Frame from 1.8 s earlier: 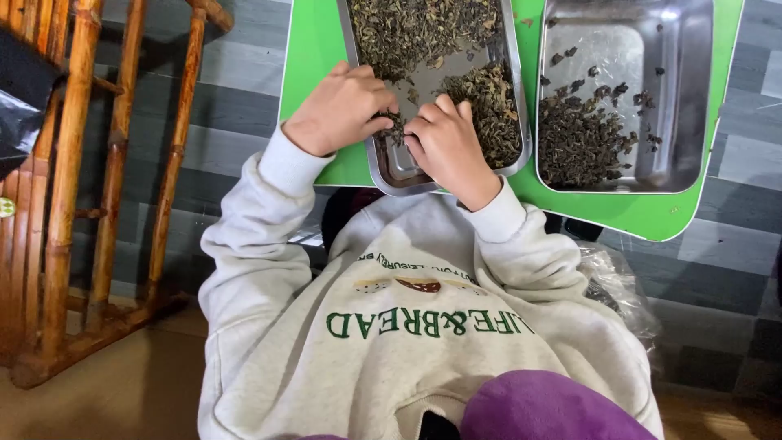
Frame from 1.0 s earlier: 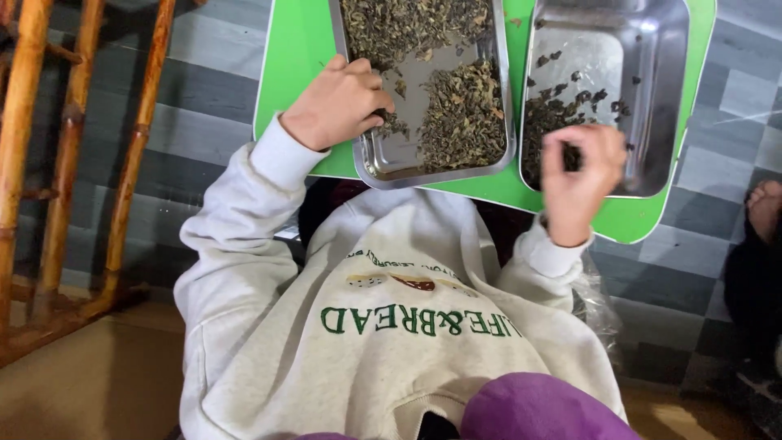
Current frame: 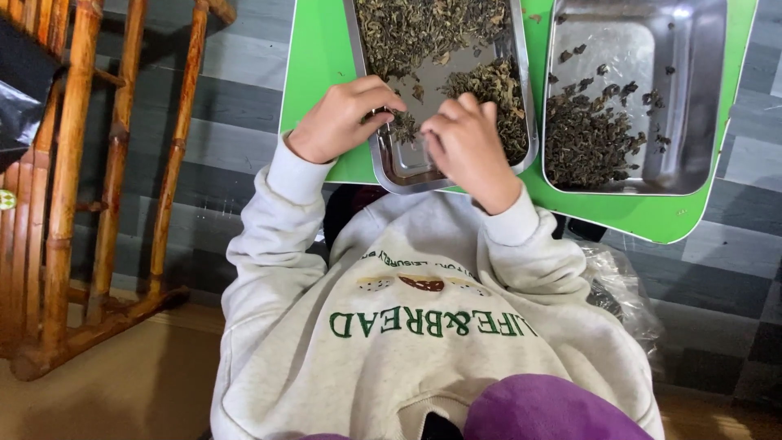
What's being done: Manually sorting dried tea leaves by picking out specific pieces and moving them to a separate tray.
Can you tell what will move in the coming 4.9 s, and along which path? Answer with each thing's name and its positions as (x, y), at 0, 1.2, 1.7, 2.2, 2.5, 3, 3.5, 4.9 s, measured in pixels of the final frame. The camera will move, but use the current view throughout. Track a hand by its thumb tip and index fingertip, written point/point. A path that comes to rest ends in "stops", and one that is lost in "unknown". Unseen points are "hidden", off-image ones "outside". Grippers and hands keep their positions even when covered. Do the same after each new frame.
left hand: (392, 117)/(403, 109) (396, 150)/(401, 141) (403, 124)/(397, 119) (393, 116)/(387, 104) (404, 142)/(402, 130) (396, 146)/(388, 127) (402, 107)/(411, 107) (376, 101)/(378, 101)
right hand: (419, 141)/(425, 139) (572, 113)/(579, 111) (433, 149)/(436, 138) (400, 139)/(407, 139) (417, 126)/(403, 114) (561, 153)/(508, 168) (583, 107)/(587, 86) (421, 135)/(412, 120)

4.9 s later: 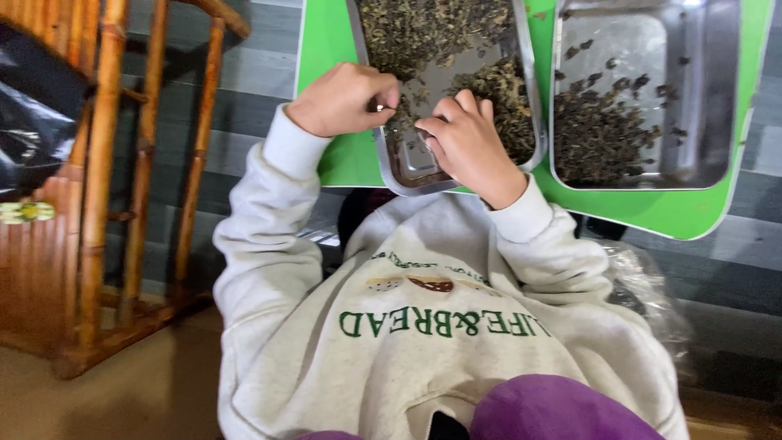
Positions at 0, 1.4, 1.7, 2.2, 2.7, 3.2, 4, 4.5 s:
left hand: (384, 108)/(385, 108) (407, 114)/(411, 107) (400, 106)/(407, 101) (400, 95)/(400, 97) (393, 101)/(398, 93) (396, 98)/(401, 93) (447, 159)/(465, 149) (413, 101)/(415, 88)
right hand: (428, 139)/(419, 124) (462, 98)/(462, 94) (478, 97)/(478, 90) (492, 94)/(467, 82) (490, 97)/(467, 88) (486, 100)/(466, 95) (452, 120)/(437, 129) (577, 108)/(569, 110)

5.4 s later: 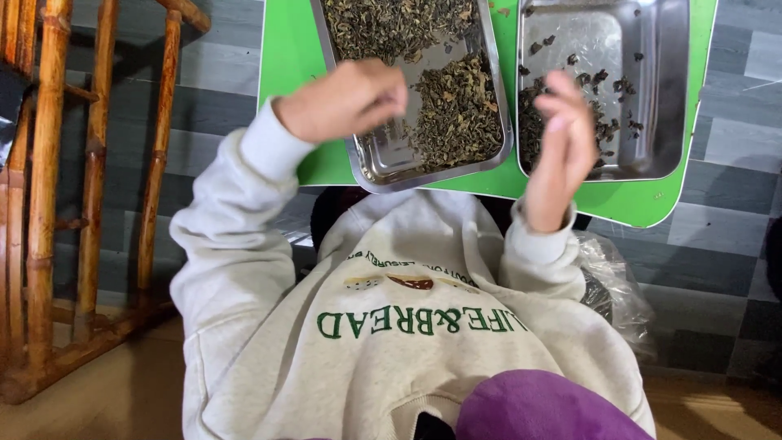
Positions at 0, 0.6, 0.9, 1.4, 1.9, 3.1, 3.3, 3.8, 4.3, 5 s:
small heap of olive-green tea leaves: (458, 112) (458, 112) (458, 112) (458, 112) (458, 112) (458, 112) (458, 112) (458, 112) (463, 105) (471, 102)
left hand: (406, 108)/(398, 111) (397, 262)/(411, 221) (431, 222)/(424, 216) (389, 155)/(375, 158) (381, 141)/(374, 134) (470, 362)/(411, 345) (476, 349)/(423, 339) (508, 339)/(449, 334) (392, 230)/(362, 243) (382, 191)/(358, 207)
right hand: (560, 115)/(536, 102) (441, 189)/(410, 187) (420, 191)/(394, 204) (480, 170)/(473, 181) (564, 120)/(545, 126) (560, 101)/(564, 103) (527, 96)/(530, 90) (346, 158)/(347, 103) (357, 183)/(370, 124) (369, 154)/(397, 84)

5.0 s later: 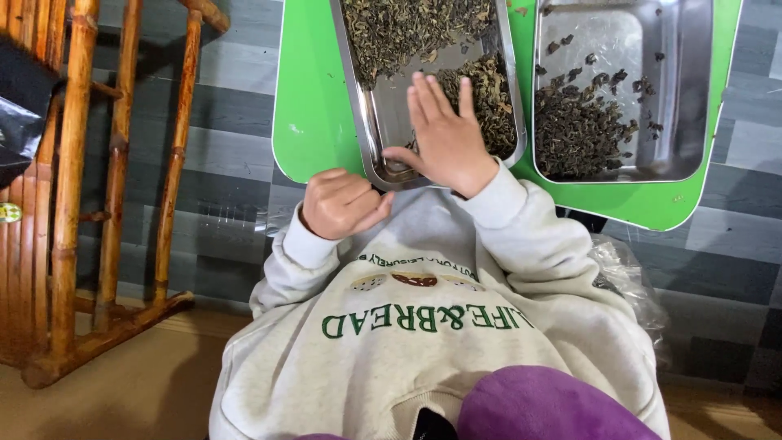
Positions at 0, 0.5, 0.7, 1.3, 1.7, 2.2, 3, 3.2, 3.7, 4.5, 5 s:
small heap of olive-green tea leaves: (481, 105) (485, 103) (479, 106) (476, 100) (472, 98) (445, 101) stops
left hand: (391, 192)/(367, 208) (388, 175)/(367, 192) (389, 175)/(369, 191) (391, 166)/(368, 186) (392, 161)/(366, 185) (390, 157)/(368, 184) (391, 159)/(367, 184) (391, 160)/(367, 186) (389, 160)/(364, 185) (389, 159)/(367, 185) (387, 157)/(373, 182)
right hand: (379, 155)/(408, 86) (390, 145)/(426, 93) (380, 179)/(392, 127) (395, 197)/(421, 162) (415, 198)/(442, 165) (441, 108)/(436, 108) (597, 125)/(601, 111) (482, 142)/(487, 135) (449, 137)/(456, 133) (484, 130)/(485, 121) (445, 128)/(441, 120)

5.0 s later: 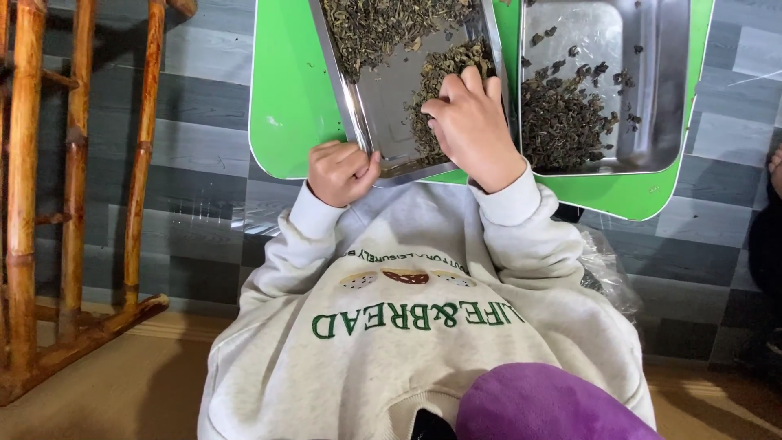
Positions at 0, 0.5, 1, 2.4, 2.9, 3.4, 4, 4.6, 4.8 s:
right hand: (433, 119)/(428, 111) (431, 119)/(434, 118) (458, 121)/(469, 112) (443, 116)/(443, 107) (438, 126)/(433, 117) (430, 121)/(431, 122) (458, 123)/(453, 118) (451, 120)/(442, 114) (430, 128)/(422, 121)

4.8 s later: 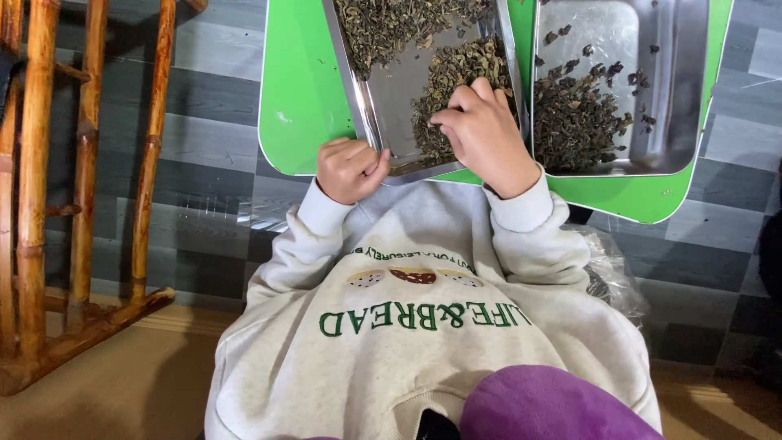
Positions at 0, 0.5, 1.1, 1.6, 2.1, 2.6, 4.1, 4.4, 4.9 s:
small heap of olive-green tea leaves: (457, 86) (457, 86) (457, 86) (457, 86) (457, 86) (457, 86) (480, 91) (488, 99) (478, 88)
right hand: (441, 128)/(432, 120) (464, 122)/(461, 113) (430, 132)/(428, 121) (425, 132)/(423, 129) (446, 115)/(442, 118) (433, 129)/(430, 122) (395, 185)/(418, 139) (372, 175)/(395, 112) (408, 190)/(427, 154)

